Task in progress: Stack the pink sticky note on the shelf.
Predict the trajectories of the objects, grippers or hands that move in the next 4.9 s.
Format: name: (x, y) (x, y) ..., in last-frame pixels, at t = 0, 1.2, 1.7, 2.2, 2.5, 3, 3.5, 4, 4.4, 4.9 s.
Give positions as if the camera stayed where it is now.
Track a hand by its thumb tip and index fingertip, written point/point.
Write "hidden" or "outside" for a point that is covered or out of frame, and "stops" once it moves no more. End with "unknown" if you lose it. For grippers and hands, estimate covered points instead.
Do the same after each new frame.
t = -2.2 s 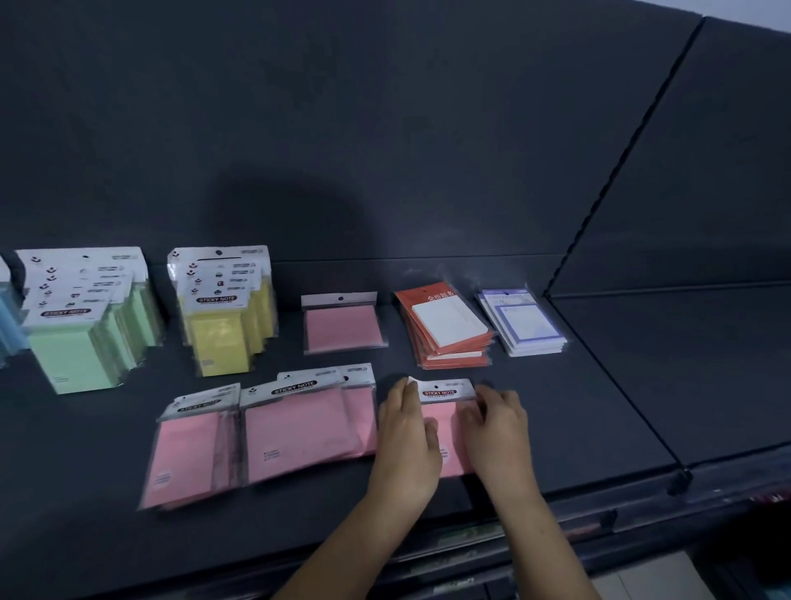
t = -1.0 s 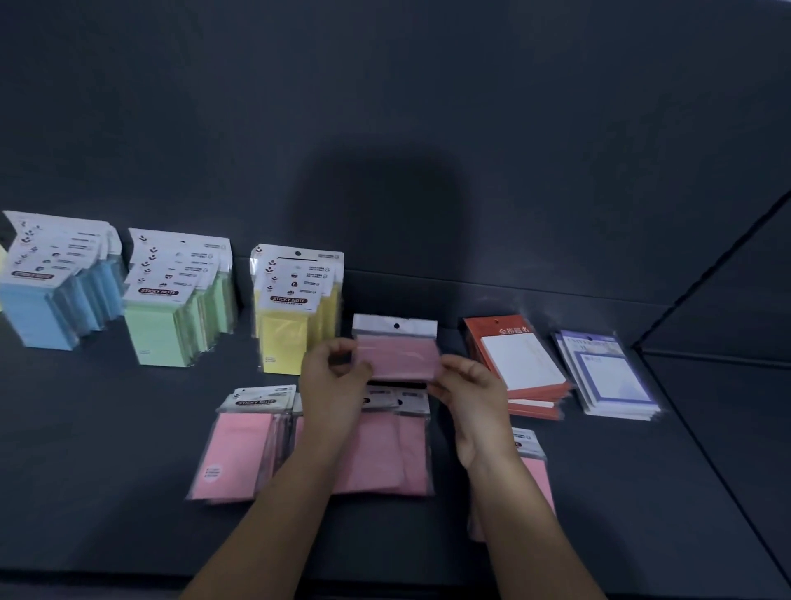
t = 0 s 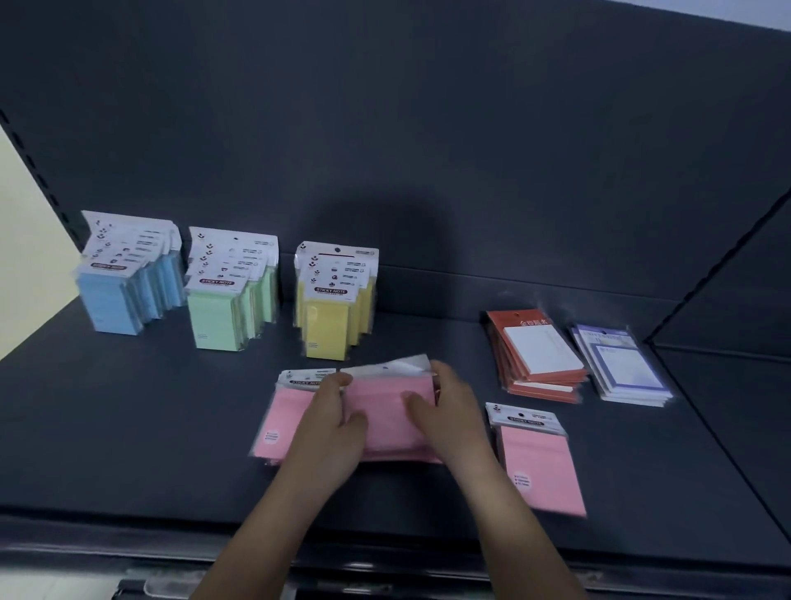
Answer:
stack of wide pink sticky note packs: (386, 445) (412, 410) (429, 376) (432, 354) (437, 316) (435, 293) (434, 293) (438, 279) stops
medium pink sticky note packs: (538, 460) (538, 460) (538, 460) (538, 460) (538, 460) (538, 460) (538, 460) (538, 460) (538, 460) (574, 487)
left hand: (358, 408)/(360, 371) (386, 410)/(388, 381) (398, 395)/(374, 328) (409, 374)/(397, 319) (414, 336)/(401, 290) (419, 318)/(396, 276) (423, 318)/(390, 277) (422, 329)/(391, 284) (468, 439)/(468, 407) (520, 478)/(516, 427)
right hand: (409, 393)/(415, 361) (448, 426)/(448, 370) (454, 397)/(465, 353) (457, 379)/(474, 325) (459, 335)/(478, 294) (453, 314)/(470, 277) (448, 313)/(473, 283) (446, 327)/(466, 290) (480, 422)/(486, 385) (567, 474)/(579, 453)

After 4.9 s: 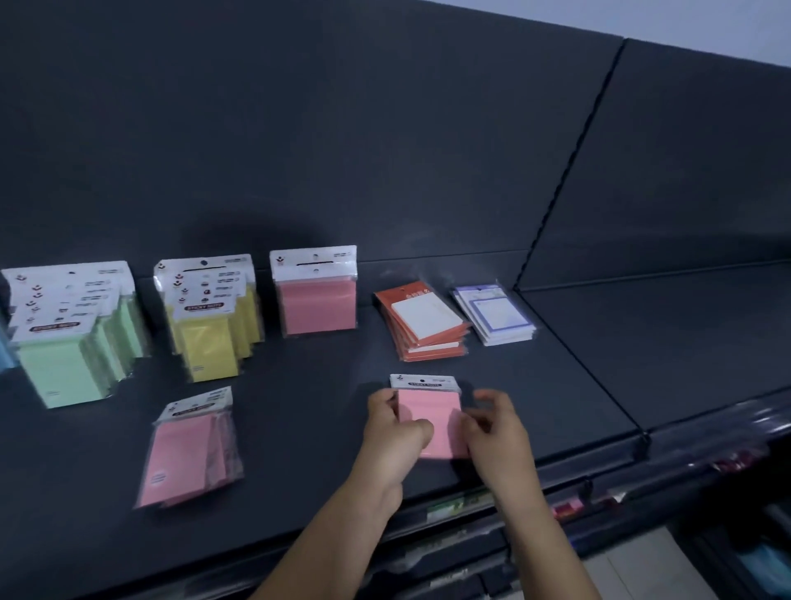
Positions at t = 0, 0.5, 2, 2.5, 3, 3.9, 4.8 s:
medium pink sticky note packs: (430, 418) (360, 389) (320, 302) (319, 299) (317, 279) stops
stack of narrow pink sticky note packs: (190, 450) (190, 450) (190, 450) (190, 450) (190, 450) (212, 427) (321, 332)
left hand: (421, 432)/(411, 389) (334, 399)/(325, 351) (321, 326)/(285, 301) (324, 322)/(285, 300) (323, 356)/(287, 307) (200, 429)/(201, 389) (312, 363)/(292, 314)
right hand: (461, 416)/(467, 395) (381, 383)/(387, 351) (332, 314)/(352, 284) (329, 310)/(351, 287) (335, 320)/(363, 279) (226, 426)/(218, 396) (337, 356)/(335, 306)

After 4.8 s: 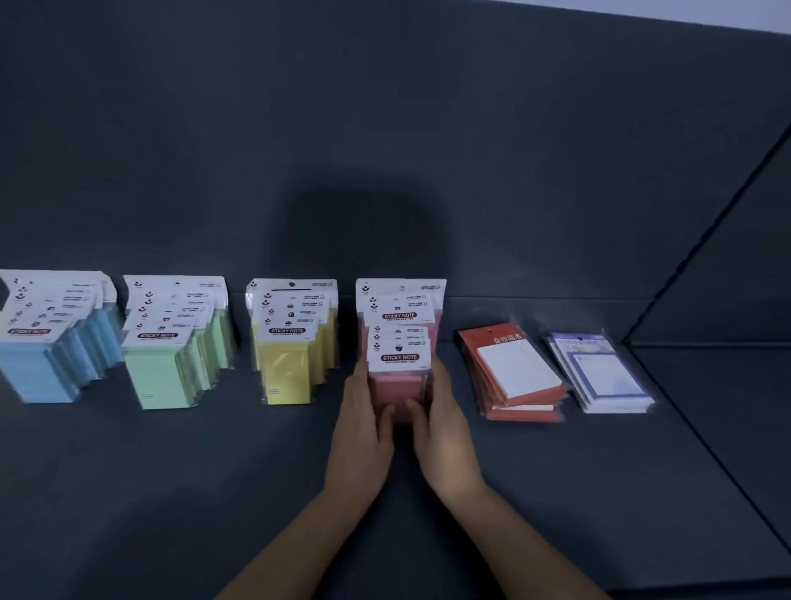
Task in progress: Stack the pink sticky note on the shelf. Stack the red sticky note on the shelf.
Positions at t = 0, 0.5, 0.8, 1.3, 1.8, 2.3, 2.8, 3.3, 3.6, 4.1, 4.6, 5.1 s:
stack of narrow pink sticky note packs: (399, 375) (401, 354) stops
stack of red sticky note packs: (514, 372) (514, 372) (514, 372) (514, 372) (514, 372) (514, 372) (514, 372) (511, 368) (511, 371) (518, 386) (524, 394) (532, 407)
left hand: (386, 406)/(372, 350) (391, 381)/(368, 334) (394, 377)/(367, 330) (393, 374)/(358, 334) (396, 378)/(367, 336) (387, 379)/(363, 337) (419, 391)/(421, 379) (502, 373)/(491, 365) (508, 372)/(497, 367) (534, 387)/(502, 358) (534, 418)/(494, 353) (498, 357)/(498, 344)
right hand: (413, 403)/(418, 348) (414, 375)/(424, 343) (406, 378)/(418, 348) (407, 378)/(442, 332) (414, 380)/(441, 334) (432, 389)/(452, 336) (460, 369)/(452, 328) (537, 376)/(537, 382) (544, 373)/(539, 391) (536, 385)/(528, 372) (532, 415)/(533, 351) (558, 363)/(545, 358)

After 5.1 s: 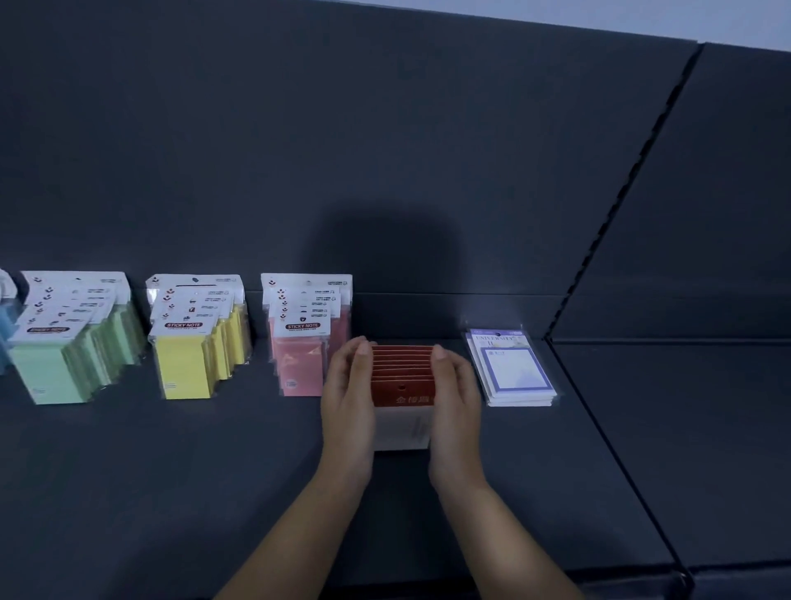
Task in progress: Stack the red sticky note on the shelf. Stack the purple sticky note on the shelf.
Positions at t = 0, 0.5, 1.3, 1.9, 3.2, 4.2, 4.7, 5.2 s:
stack of red sticky note packs: (402, 396) (398, 390) (399, 384) (407, 327) (409, 318) stops
stack of purple sticky note packs: (510, 367) (510, 367) (510, 367) (510, 367) (510, 367) (501, 375) (456, 385) (431, 406)
left hand: (367, 346)/(375, 334) (362, 334)/(382, 328) (405, 418)/(385, 356) (403, 364)/(368, 313) (410, 369)/(392, 319) (496, 375)/(489, 376) (442, 414)/(441, 369) (434, 408)/(414, 362)
right hand: (430, 352)/(423, 348) (424, 336)/(411, 341) (404, 420)/(422, 363) (410, 355)/(426, 316) (452, 361)/(474, 323) (539, 395)/(537, 403) (465, 406)/(472, 381) (446, 380)/(442, 369)

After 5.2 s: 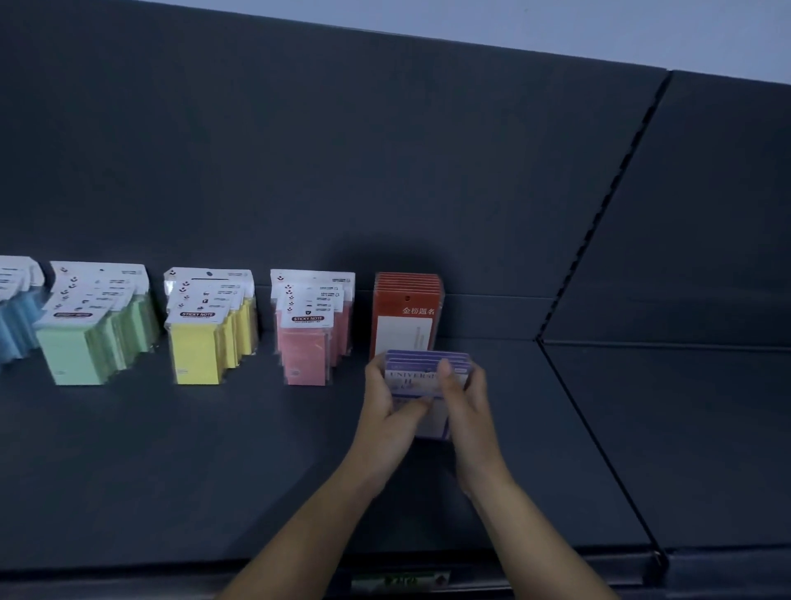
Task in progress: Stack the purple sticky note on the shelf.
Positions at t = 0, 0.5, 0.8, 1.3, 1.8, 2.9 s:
stack of purple sticky note packs: (425, 392) (421, 392) (435, 390) (502, 362) (492, 328) (493, 318)
left hand: (428, 391)/(410, 349) (404, 341)/(414, 347) (430, 421)/(424, 364) (492, 382)/(486, 345) (483, 347)/(458, 315) (478, 330)/(451, 316)
right hand: (439, 364)/(436, 357) (444, 346)/(435, 353) (432, 407)/(448, 370) (510, 390)/(519, 359) (503, 355)/(507, 334) (502, 344)/(512, 322)

